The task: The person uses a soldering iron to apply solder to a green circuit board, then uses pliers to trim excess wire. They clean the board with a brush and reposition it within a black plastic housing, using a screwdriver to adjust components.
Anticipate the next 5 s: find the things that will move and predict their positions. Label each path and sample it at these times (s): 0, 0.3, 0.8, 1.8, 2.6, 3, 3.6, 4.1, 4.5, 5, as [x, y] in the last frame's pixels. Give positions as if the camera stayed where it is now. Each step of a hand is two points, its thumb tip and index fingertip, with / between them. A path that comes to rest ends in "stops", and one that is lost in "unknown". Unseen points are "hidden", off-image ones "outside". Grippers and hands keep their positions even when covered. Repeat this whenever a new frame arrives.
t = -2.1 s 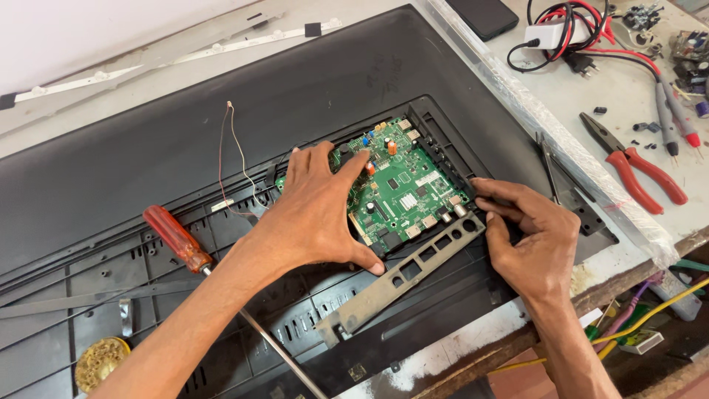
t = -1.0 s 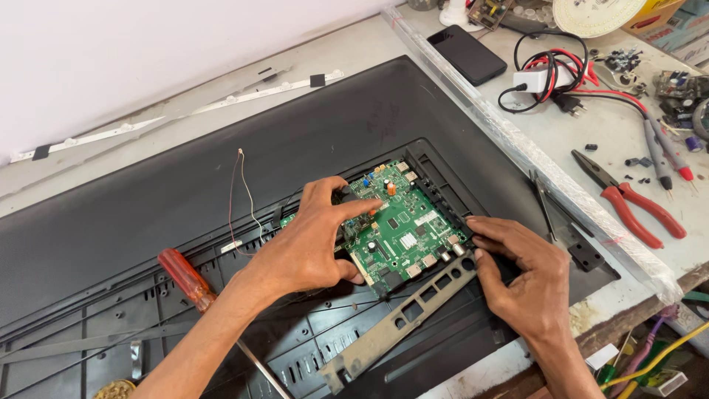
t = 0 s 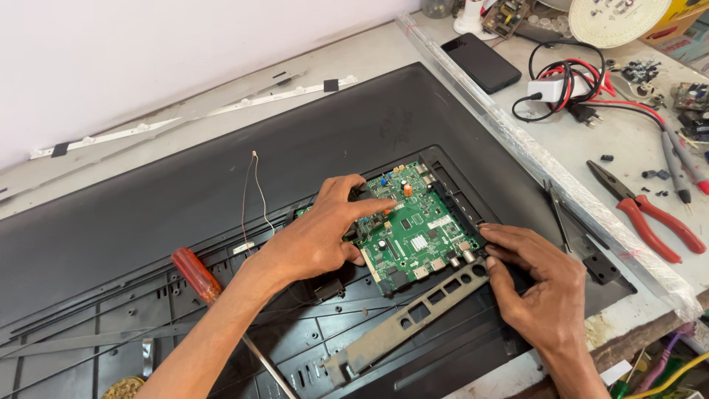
green circuit board: [397, 225] [384, 219] stops
long black plastic port bracket: [407, 320] [407, 320] [407, 314] [403, 298] [399, 291] [400, 291] [384, 295] [388, 297] [381, 299] [382, 295]
left hand: [356, 262]/[397, 200] [363, 256]/[378, 194] [366, 363]/[368, 327] [347, 321]/[353, 300] [349, 310]/[352, 292] [349, 308]/[351, 291] [306, 336]/[316, 282] [272, 328]/[288, 296] [293, 333]/[298, 316] [290, 329]/[300, 304]
right hand: [493, 259]/[486, 229] [502, 256]/[488, 222] [496, 278]/[478, 250] [478, 254]/[470, 232] [479, 257]/[477, 223] [477, 259]/[478, 222] [459, 261]/[454, 225] [461, 267]/[460, 236] [467, 259]/[469, 233] [472, 256]/[473, 231]

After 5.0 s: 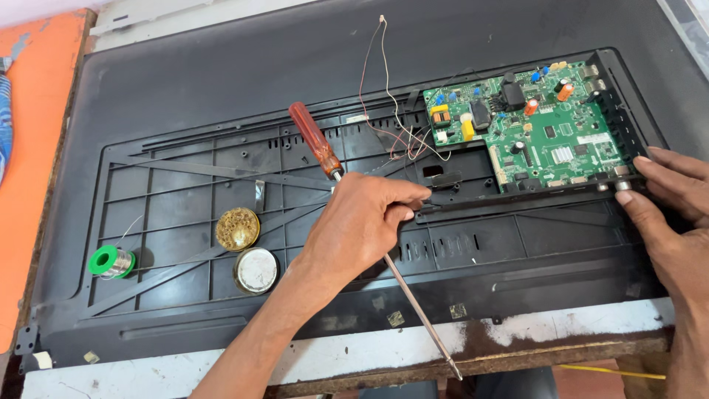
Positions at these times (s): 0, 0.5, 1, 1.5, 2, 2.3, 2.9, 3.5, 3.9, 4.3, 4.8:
long black plastic port bracket: [531, 199] [524, 195] [517, 191] [573, 185] [595, 184] [597, 183] [602, 182] [599, 183] [601, 179] [594, 180] [570, 180]
right hand: [625, 194]/[641, 165] [624, 193]/[639, 164] [628, 183]/[636, 158] [659, 182]/[645, 166] [650, 181]/[648, 169] [651, 179]/[650, 167] [657, 177]/[679, 130] [637, 185]/[661, 147] [641, 187]/[648, 155] [646, 187]/[646, 158] [633, 188]/[644, 154]

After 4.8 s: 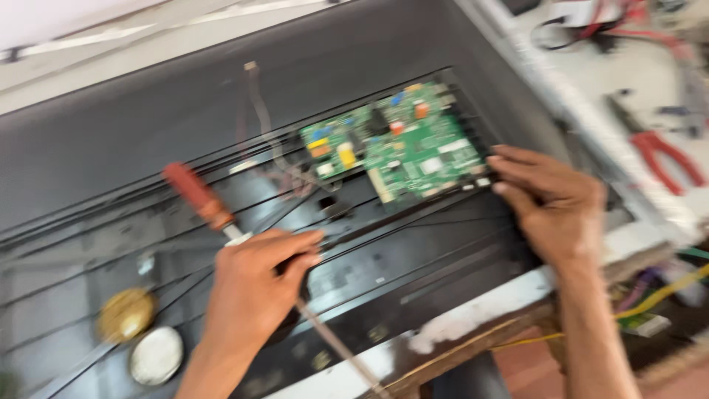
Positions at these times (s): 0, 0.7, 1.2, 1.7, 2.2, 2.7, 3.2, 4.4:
long black plastic port bracket: [407, 214] [361, 253] outside stops
long red-handled screwdriver: [275, 277] [275, 277] [275, 277] [274, 280] [266, 257] [664, 155] [630, 164] [586, 142]
small dark screw: hidden hidden hidden hidden hidden [318, 256] [298, 245] [297, 250]
left hand: [321, 254]/[322, 228] [311, 269]/[317, 239] [172, 234]/[178, 223] [187, 231]/[197, 219] [193, 232]/[193, 232] [297, 250]/[308, 240] [278, 243]/[295, 246] [274, 248]/[304, 250]
right hand: [501, 183]/[499, 153] [496, 185]/[496, 156] [507, 217]/[505, 203] [290, 350]/[296, 316] [323, 360]/[317, 348] [459, 236]/[507, 203] [368, 248]/[416, 226] [355, 243]/[385, 212]

